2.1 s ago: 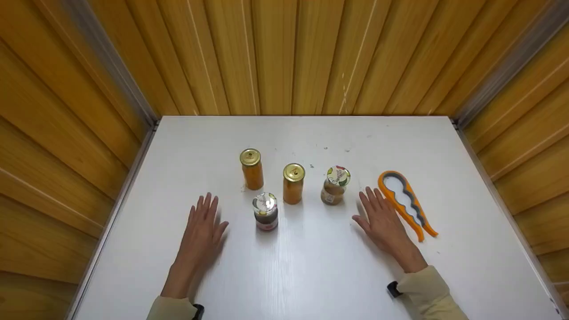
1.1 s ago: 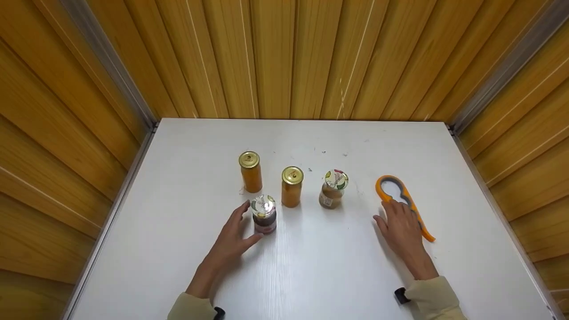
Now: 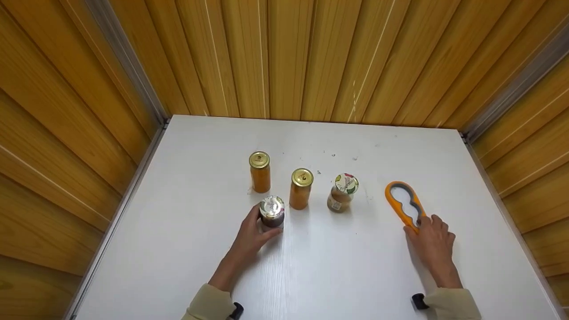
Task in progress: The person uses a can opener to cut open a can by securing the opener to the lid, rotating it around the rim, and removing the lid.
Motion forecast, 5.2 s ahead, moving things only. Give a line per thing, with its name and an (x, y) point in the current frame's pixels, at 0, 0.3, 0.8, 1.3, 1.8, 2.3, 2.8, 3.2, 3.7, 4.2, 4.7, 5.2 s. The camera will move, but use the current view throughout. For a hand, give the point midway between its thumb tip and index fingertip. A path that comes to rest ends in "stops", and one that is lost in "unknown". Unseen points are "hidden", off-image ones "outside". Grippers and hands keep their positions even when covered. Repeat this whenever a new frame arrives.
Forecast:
small glass jar of dark food with pink label: (272, 218) (272, 218) (273, 219) (276, 220) (279, 222) (282, 225) (285, 228) (290, 232) (294, 235) stops
white patterned metal jar lid: (272, 207) (272, 207) (272, 207) (275, 210) (279, 213) (282, 215) (286, 217) (292, 221) (296, 225) (301, 225) stops
orange and grey jar opener: (410, 211) (409, 211) (409, 211) (406, 210) (405, 200) (391, 193) (372, 193) (345, 201) (316, 214) (305, 217) (302, 220) (302, 221)
left hand: (279, 218) (280, 217) (281, 217) (283, 218) (288, 221) (289, 224) (293, 227) (298, 230) (303, 232) (308, 233) stops
right hand: (417, 230) (416, 230) (418, 231) (416, 229) (415, 225) (405, 223) (390, 225) (367, 232) (340, 240) (328, 240) (324, 243) (322, 245)

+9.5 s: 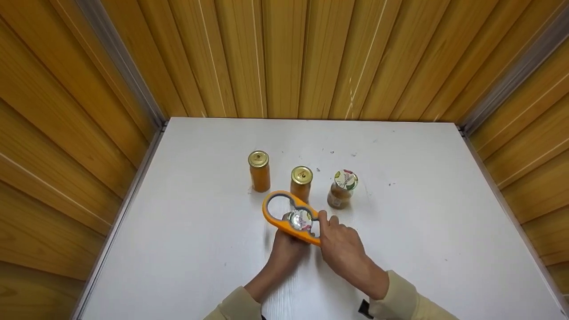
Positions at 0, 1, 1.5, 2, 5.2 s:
left hand: (312, 225) (312, 224) (310, 228) (310, 235) (310, 243)
right hand: (326, 234) (317, 243) (320, 244) (323, 245) (325, 218)

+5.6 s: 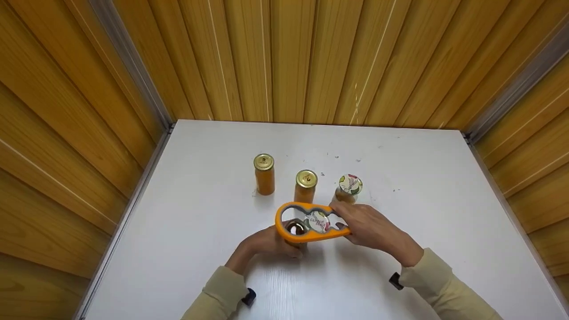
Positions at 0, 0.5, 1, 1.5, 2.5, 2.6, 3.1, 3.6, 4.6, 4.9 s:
small glass jar of dark food with pink label: (296, 236) (282, 237) (265, 231) (238, 215) (220, 185) (219, 180) (219, 174) (218, 170) (219, 176) (219, 176)
white patterned metal jar lid: (318, 221) (326, 225) (337, 228) (347, 228) (352, 228) (352, 227) (350, 225) (349, 225) (347, 222) (343, 224)
orange and grey jar opener: (316, 221) (324, 224) (336, 226) (345, 227) (350, 226) (351, 226) (348, 223) (347, 223) (344, 220) (342, 222)
left hand: (309, 249) (297, 244) (279, 238) (252, 218) (231, 183) (230, 180) (229, 172) (226, 170) (212, 186) (232, 194)
right hand: (338, 224) (345, 226) (360, 231) (369, 233) (374, 234) (374, 233) (372, 232) (372, 232) (369, 228) (367, 229)

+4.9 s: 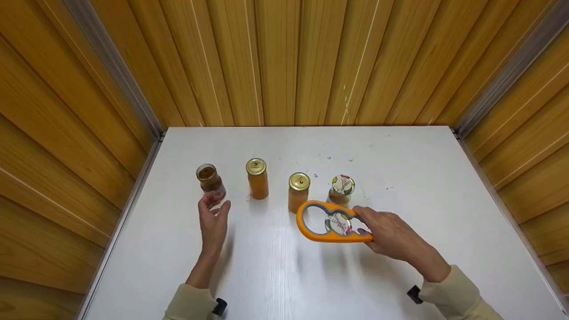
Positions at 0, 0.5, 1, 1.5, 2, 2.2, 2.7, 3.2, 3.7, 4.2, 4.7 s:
white patterned metal jar lid: (338, 225) (329, 231) (320, 241) (315, 244) (312, 246) (312, 246) (311, 247) (309, 247) (294, 245) (257, 228) (211, 215)
orange and grey jar opener: (336, 223) (327, 230) (318, 241) (314, 244) (310, 246) (310, 246) (309, 248) (309, 247) (314, 244) (332, 237) (334, 234)
left hand: (225, 200) (287, 222) (310, 239) (310, 240) (310, 240) (309, 240) (310, 242) (307, 243) (293, 245) (254, 228) (210, 217)
right hand: (361, 228) (351, 234) (343, 242) (338, 244) (334, 244) (333, 245) (332, 246) (331, 246) (336, 242) (353, 238) (355, 236)

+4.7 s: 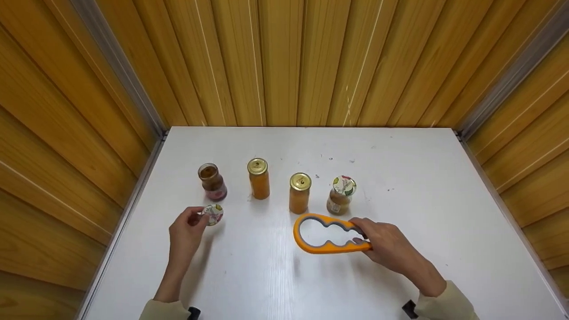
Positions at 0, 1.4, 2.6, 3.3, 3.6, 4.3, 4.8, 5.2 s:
left hand: (211, 216) (211, 229) (229, 220) (250, 191) (255, 184) (265, 175) (265, 177) (264, 182)

